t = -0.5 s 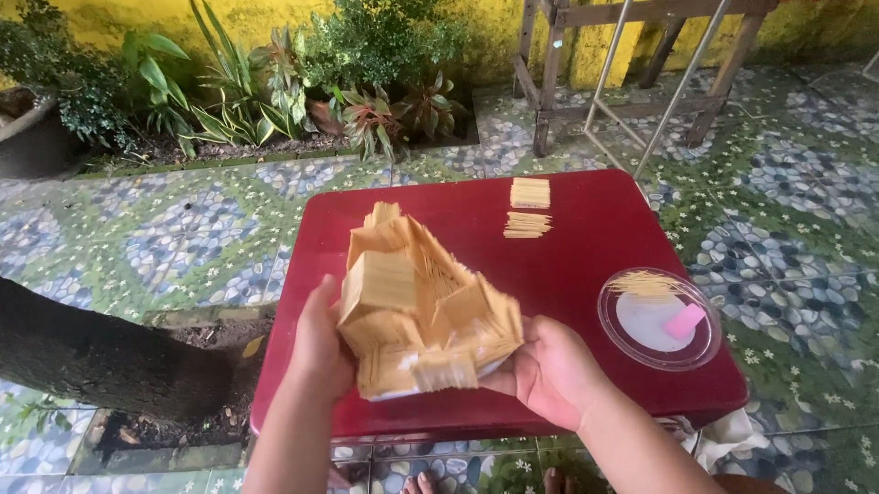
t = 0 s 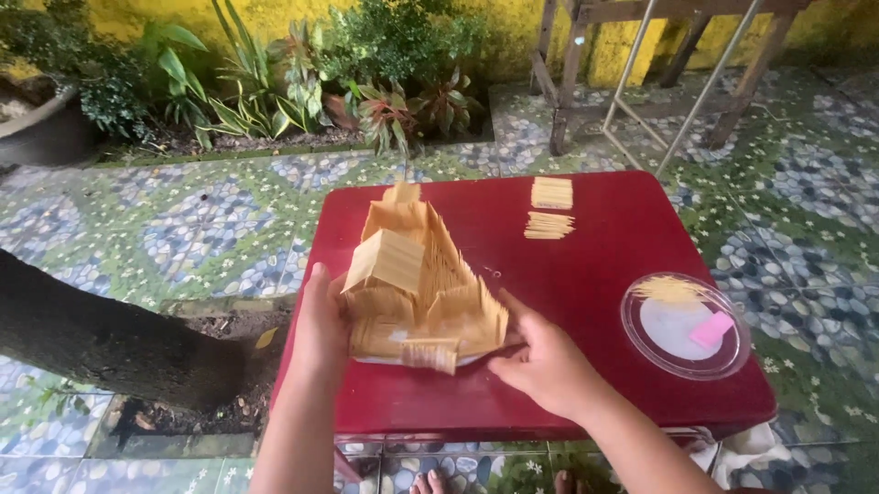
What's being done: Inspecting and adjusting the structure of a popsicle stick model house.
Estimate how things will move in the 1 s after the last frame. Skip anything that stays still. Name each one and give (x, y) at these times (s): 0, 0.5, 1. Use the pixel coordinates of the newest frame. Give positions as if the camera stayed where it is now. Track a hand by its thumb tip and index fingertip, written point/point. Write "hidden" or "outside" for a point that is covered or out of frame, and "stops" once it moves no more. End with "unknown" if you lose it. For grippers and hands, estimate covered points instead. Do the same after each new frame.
popsicle stick model house: (415, 291) (367, 270) (363, 287)
left hand: (319, 266)/(380, 268) (285, 243)/(320, 249) (254, 280)/(272, 243)
right hand: (494, 362)/(486, 283) (428, 322)/(442, 257) (474, 484)/(443, 484)

